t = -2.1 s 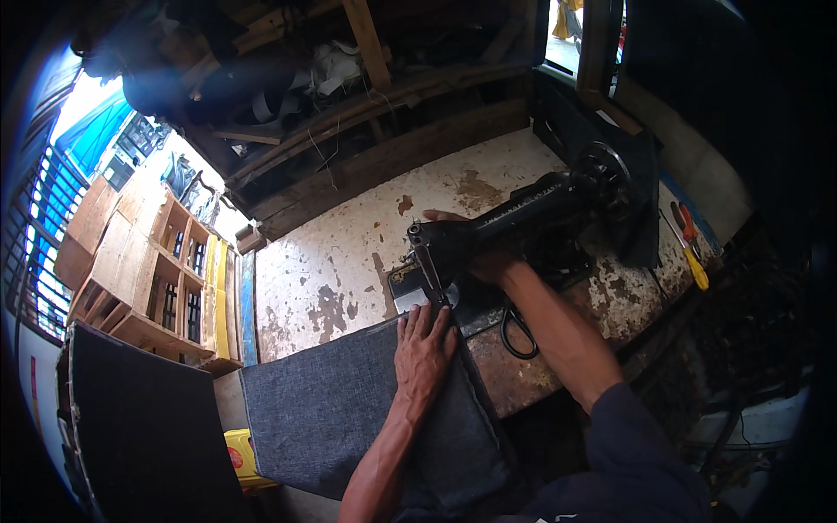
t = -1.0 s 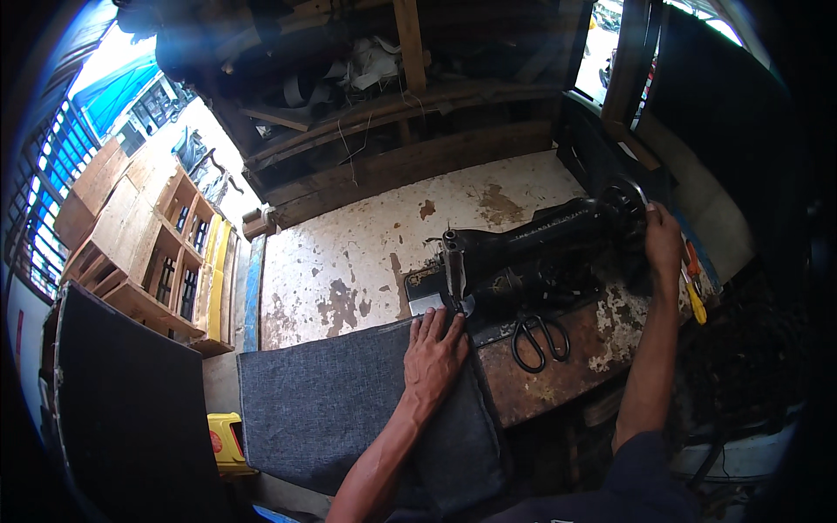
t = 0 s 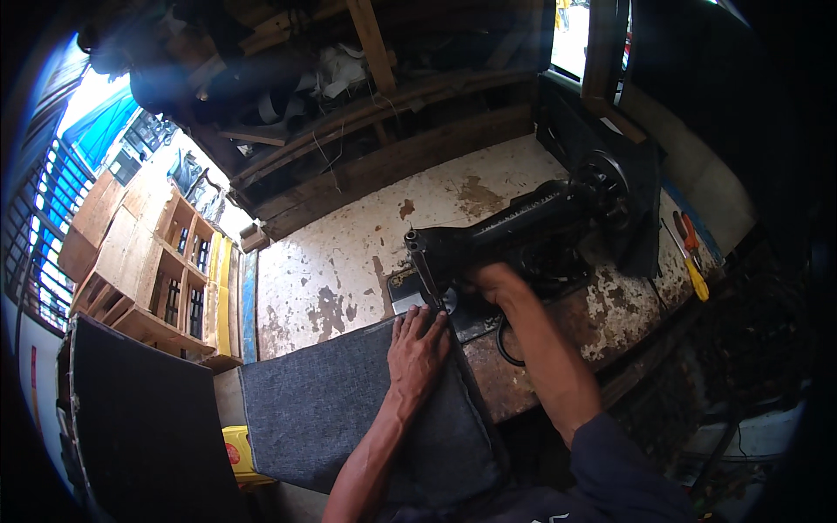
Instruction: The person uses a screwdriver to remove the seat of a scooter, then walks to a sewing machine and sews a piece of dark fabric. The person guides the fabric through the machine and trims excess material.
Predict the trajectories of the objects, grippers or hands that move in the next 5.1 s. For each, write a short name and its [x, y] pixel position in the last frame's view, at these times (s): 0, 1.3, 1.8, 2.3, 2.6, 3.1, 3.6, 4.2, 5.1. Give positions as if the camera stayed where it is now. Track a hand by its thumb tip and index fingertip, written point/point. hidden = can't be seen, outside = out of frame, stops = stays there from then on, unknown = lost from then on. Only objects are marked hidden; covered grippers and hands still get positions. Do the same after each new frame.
dark gray fabric piece: [364, 412] [362, 405] [358, 404] [347, 402] stops
black-handled scissors: [504, 337] [504, 337] [504, 337] [504, 337] [504, 337] [518, 328] [465, 450] [543, 336] [553, 331]
sewing machine handwheel: [605, 184] [605, 184] [605, 184] [605, 184] [605, 184] [605, 184] [605, 184] [605, 184] [625, 187]
left hand: [445, 334]/[442, 313] [484, 393]/[483, 392] [477, 410]/[475, 397] [455, 402]/[445, 401] [469, 411]/[460, 408] [419, 388]/[411, 387] [417, 390]/[409, 388] [425, 319]/[423, 316] [436, 307]/[442, 306]
right hand: [447, 263]/[445, 262] [464, 361]/[457, 356] [499, 397]/[498, 388] [560, 293]/[571, 272] [562, 290]/[574, 267] [518, 336]/[527, 296] [473, 447]/[442, 448] [556, 356]/[569, 323] [618, 138]/[610, 154]

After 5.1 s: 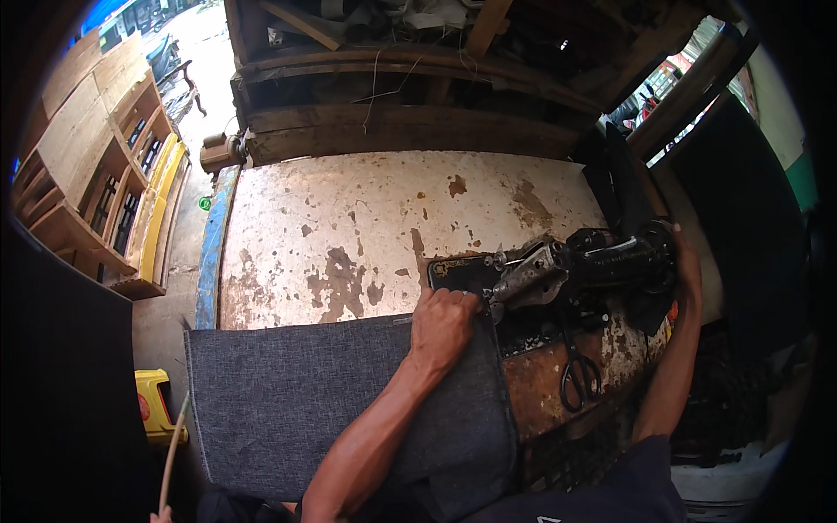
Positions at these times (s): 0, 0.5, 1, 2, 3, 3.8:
dark gray fabric piece: [347, 399] [347, 399] [347, 399] [352, 400] [349, 417] [351, 419]
left hand: [468, 308]/[472, 308] [472, 307]/[474, 307] [470, 308]/[475, 307] [474, 305]/[466, 298] [469, 337]/[472, 319] [471, 347]/[475, 328]
right hand: [674, 218]/[655, 223] [678, 225]/[658, 226] [679, 228]/[659, 229] [489, 310]/[495, 301] [505, 309]/[500, 307] [473, 260]/[469, 238]

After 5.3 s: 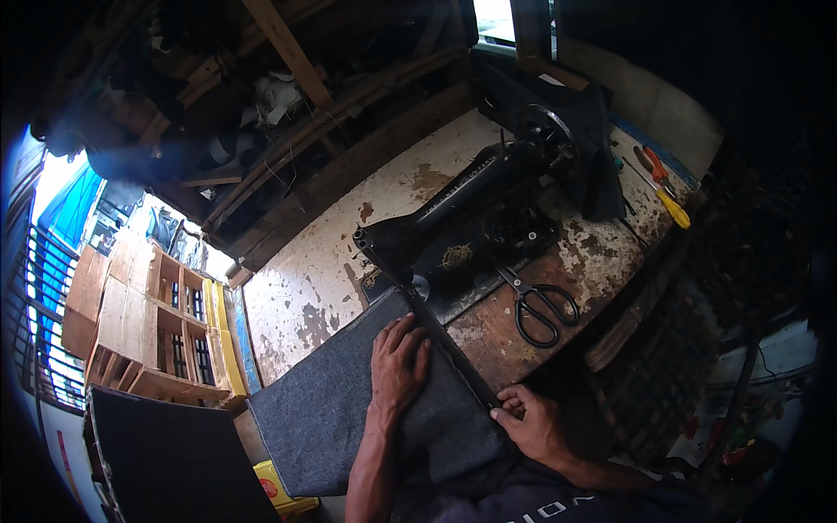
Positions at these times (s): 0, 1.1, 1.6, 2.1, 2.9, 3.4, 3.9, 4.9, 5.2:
dark gray fabric piece: [360, 408] [365, 400] [360, 392] [356, 386] [364, 382] [363, 382] [361, 380] [347, 374] [346, 370]
left hand: [427, 343]/[423, 330] [438, 352]/[437, 327] [429, 339]/[428, 313] [419, 330]/[420, 305] [442, 364]/[436, 339] [442, 367]/[444, 339] [440, 364]/[443, 335] [421, 337]/[422, 307] [417, 329]/[418, 301]
right hand: [493, 412]/[503, 401] [499, 417]/[487, 392] [491, 403]/[481, 385] [487, 404]/[477, 386] [489, 400]/[480, 380] [490, 405]/[481, 384] [493, 404]/[482, 382] [468, 370]/[460, 355] [460, 363]/[454, 349]

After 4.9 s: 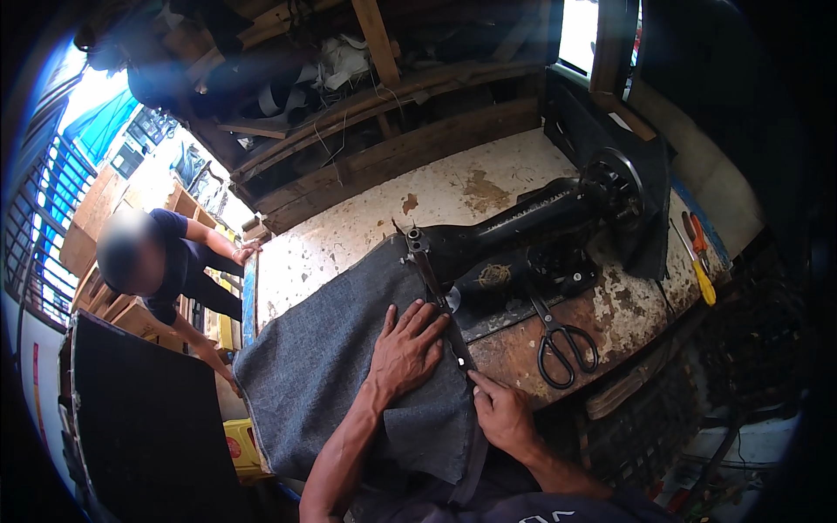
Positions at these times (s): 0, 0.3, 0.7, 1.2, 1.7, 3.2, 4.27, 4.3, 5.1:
dark gray fabric piece: [353, 366] [353, 362] [354, 359] [356, 360] [353, 354] [348, 340] [348, 342] [348, 342] [350, 334]
left hand: [436, 345]/[445, 316] [434, 337]/[443, 309] [431, 336]/[443, 310] [449, 372]/[460, 343] [447, 367]/[456, 335] [432, 347]/[442, 316] [432, 350]/[443, 317] [432, 350]/[443, 317] [436, 356]/[447, 325]
right hand: [477, 391]/[472, 373] [471, 382]/[468, 366] [468, 391]/[469, 370] [477, 390]/[473, 374] [472, 382]/[469, 364] [465, 362]/[462, 348] [459, 358]/[457, 343] stops

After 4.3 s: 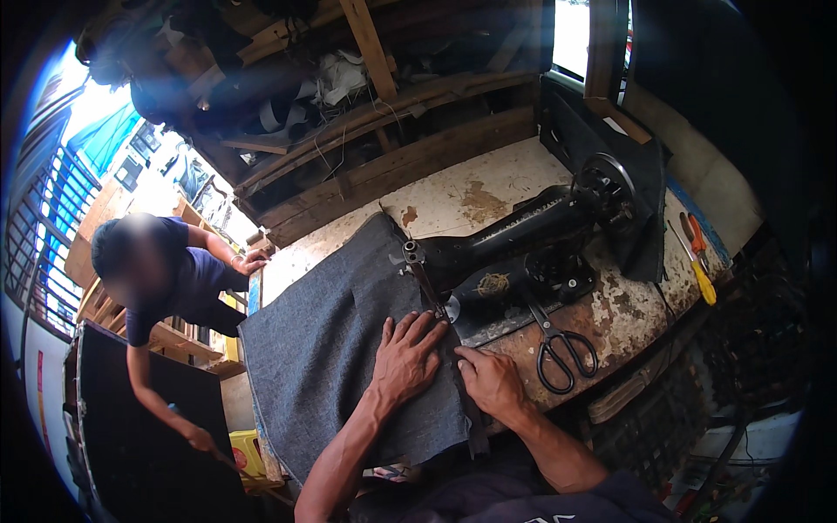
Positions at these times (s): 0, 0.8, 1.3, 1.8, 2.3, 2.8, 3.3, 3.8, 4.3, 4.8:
dark gray fabric piece: [351, 348] [352, 340] [348, 332] [350, 327] [353, 330] [353, 332] [346, 330] [344, 317] stops
left hand: [433, 355]/[444, 322] [437, 361]/[448, 330] [434, 351]/[445, 322] [425, 359]/[442, 333] [423, 366]/[440, 335] [430, 371]/[449, 339] [427, 361]/[447, 330] [422, 350]/[442, 320] [432, 370]/[452, 340] [431, 367]/[451, 336]
right hand: [460, 362]/[458, 347] [457, 363]/[458, 347] [456, 355]/[457, 340] [453, 362]/[451, 345] [444, 368]/[445, 349] [457, 368]/[456, 350] [460, 361]/[457, 342] [454, 365]/[455, 343] [462, 372]/[456, 347] [465, 378]/[462, 348]

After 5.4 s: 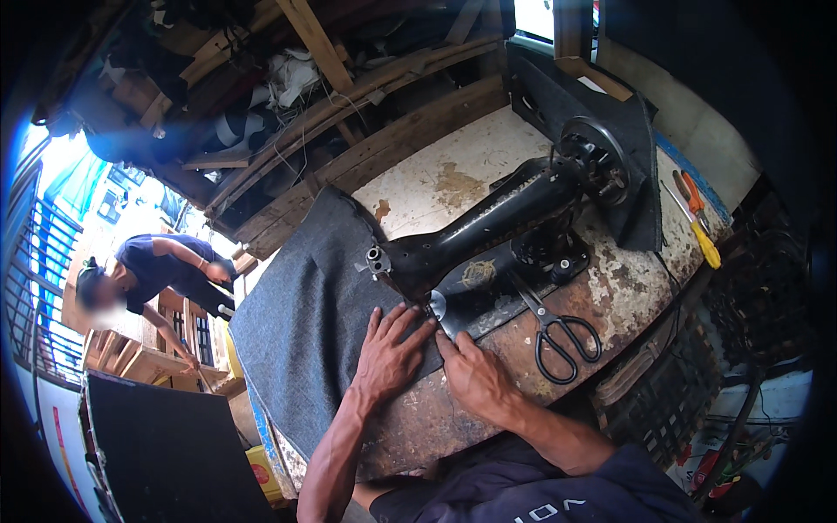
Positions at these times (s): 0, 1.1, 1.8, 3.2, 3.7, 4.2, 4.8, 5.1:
dark gray fabric piece: [324, 322] [319, 318] [312, 320] [316, 373] [316, 375] [322, 382] [319, 383] [316, 397]
sewing machine handwheel: [595, 160] [595, 160] [595, 160] [595, 160] [595, 160] [610, 147] [605, 148] [599, 148]
left hand: [415, 352]/[434, 324] [416, 351]/[436, 328] [415, 339]/[430, 319] [429, 328]/[420, 302] [392, 315]/[377, 292] [390, 320]/[375, 298] [379, 332]/[362, 309] [365, 357]/[347, 334]
right hand: [453, 363]/[447, 335] [458, 368]/[450, 338] [450, 364]/[445, 330] [445, 233]/[423, 239] [557, 158]/[556, 158] [630, 122]/[639, 130] [623, 135]/[630, 146] [608, 114]/[616, 119]

